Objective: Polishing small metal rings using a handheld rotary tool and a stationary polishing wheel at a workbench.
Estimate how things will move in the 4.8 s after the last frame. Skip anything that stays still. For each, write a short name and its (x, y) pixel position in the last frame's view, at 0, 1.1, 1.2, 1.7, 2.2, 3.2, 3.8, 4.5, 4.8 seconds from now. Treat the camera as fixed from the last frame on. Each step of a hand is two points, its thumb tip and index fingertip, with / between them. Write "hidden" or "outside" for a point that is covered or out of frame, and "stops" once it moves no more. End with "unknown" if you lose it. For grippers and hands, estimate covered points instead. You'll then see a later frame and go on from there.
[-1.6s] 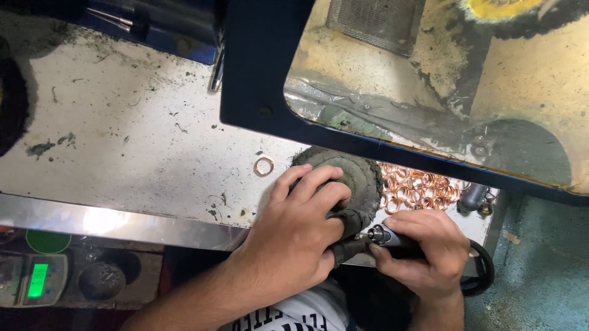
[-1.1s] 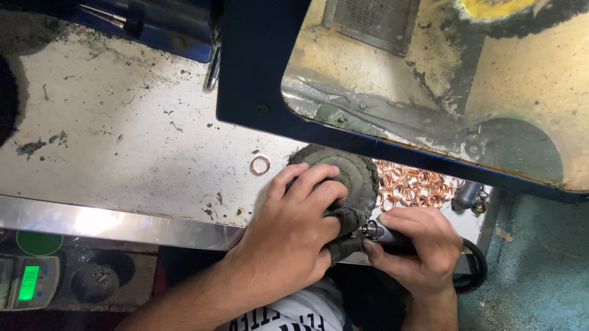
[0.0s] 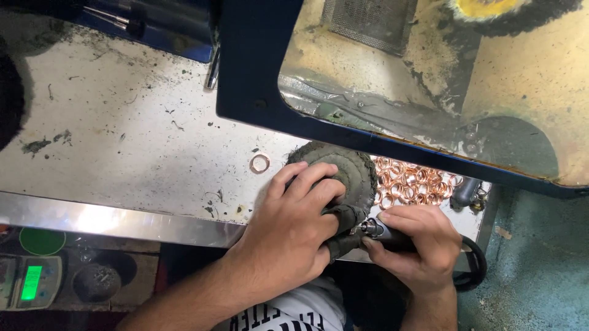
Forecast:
handheld rotary tool: (388, 234) (419, 232) (418, 230) (412, 225) (413, 227) (425, 234) (419, 213) (403, 222) (414, 226)
copper-colored ring: (352, 232) (351, 229) (347, 229) (262, 164) (254, 162) hidden (229, 146) stops
copper-colored ring: hidden hidden hidden hidden hidden hidden (392, 200) (379, 208) (385, 218)
left hand: (317, 243)/(324, 235) (325, 245)/(322, 230) (341, 242)/(322, 226) (267, 188)/(227, 182) (239, 175)/(228, 164) (257, 190)/(259, 149) (286, 238)/(298, 194) (302, 242)/(303, 227) (303, 242)/(312, 212)
right hand: (364, 235)/(384, 216) (391, 232)/(424, 217) (394, 231)/(424, 216) (392, 219)/(419, 209) (389, 222)/(420, 210) (400, 230)/(430, 220) (386, 207)/(421, 193) (383, 222)/(398, 201) (388, 225)/(401, 208)

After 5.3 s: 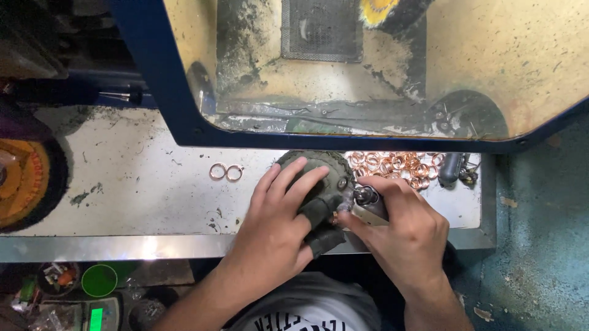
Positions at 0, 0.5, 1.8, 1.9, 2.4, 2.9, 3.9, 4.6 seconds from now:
handheld rotary tool: (372, 203) (384, 204) (377, 193) (374, 193) (380, 196) (392, 177) (389, 173) (388, 208)
left hand: (335, 235)/(329, 197) (320, 229)/(317, 216) (332, 228)/(323, 211) (333, 228)/(328, 204) (317, 233)/(311, 230) (314, 235)/(305, 234) (328, 229)/(316, 224) (315, 234)/(310, 229)
right hand: (340, 206)/(365, 182) (339, 222)/(369, 187) (344, 216)/(368, 171) (342, 216)/(364, 174) (345, 221)/(374, 175) (377, 180)/(403, 159) (363, 174)/(407, 179) (372, 212)/(392, 196)

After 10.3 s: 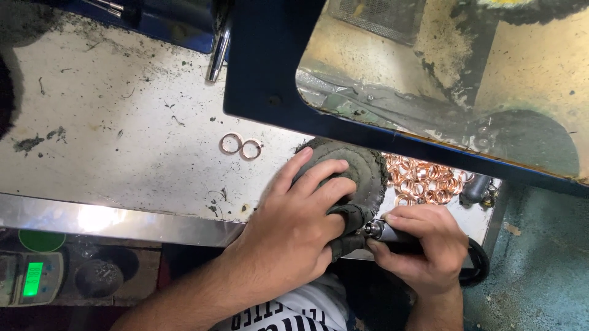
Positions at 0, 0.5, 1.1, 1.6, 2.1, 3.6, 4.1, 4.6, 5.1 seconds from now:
left hand: (324, 239)/(334, 234) (324, 238)/(333, 234) (325, 239)/(333, 234) (325, 239)/(333, 235) (322, 237)/(333, 233) (335, 237)/(336, 232) (334, 236)/(333, 234) (341, 238)/(343, 230) (354, 239)/(347, 230)

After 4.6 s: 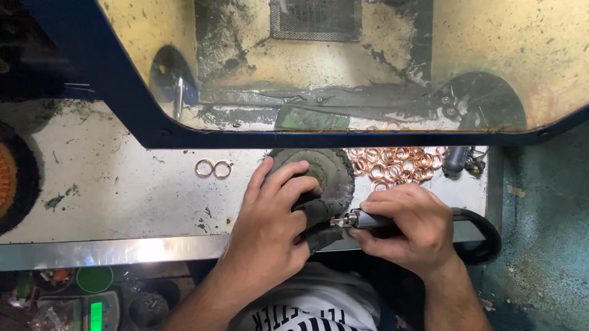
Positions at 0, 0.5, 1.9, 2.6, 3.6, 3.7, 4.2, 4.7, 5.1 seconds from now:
handheld rotary tool: (370, 220) (372, 221) (411, 209) (413, 197) (417, 188) (408, 194) (390, 190) (385, 162) (392, 166)
copper-colored ring: (335, 222) (335, 222) (223, 174) stops
copper-colored ring: hidden hidden hidden (391, 196) (337, 220) stops
left hand: (311, 231)/(312, 224) (322, 231)/(316, 223) (218, 192)/(191, 177) (326, 250)/(320, 217) (345, 229)/(327, 216) (329, 227)/(315, 225) (340, 229)/(329, 213) (313, 227)/(326, 214) (320, 227)/(325, 217)
right hand: (351, 226)/(367, 205) (352, 228)/(368, 207) (387, 211)/(414, 194) (397, 200)/(411, 179) (369, 207)/(406, 162) (357, 217)/(396, 168) (371, 196)/(393, 169) (370, 162)/(401, 169) (372, 168)/(393, 154)

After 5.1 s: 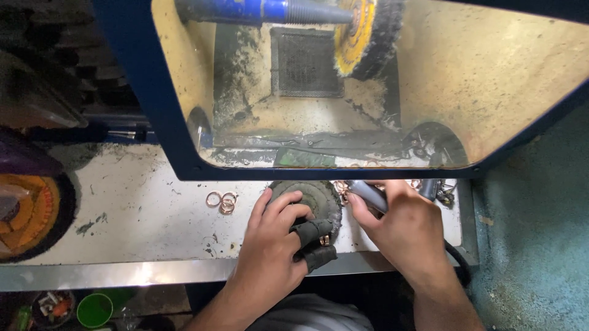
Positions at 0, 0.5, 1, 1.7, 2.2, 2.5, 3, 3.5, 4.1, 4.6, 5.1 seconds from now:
handheld rotary tool: (370, 196) (360, 216) (373, 239) (355, 238) stops
left hand: (309, 249)/(313, 239) (322, 249)/(307, 241) (304, 249)/(307, 242) (296, 253)/(302, 247) (296, 254)/(300, 248) (296, 253)/(302, 246) (296, 256)/(298, 250) stops
right hand: (353, 198)/(370, 186) (329, 245)/(365, 202) (344, 248)/(369, 225) (337, 244)/(350, 224) stops

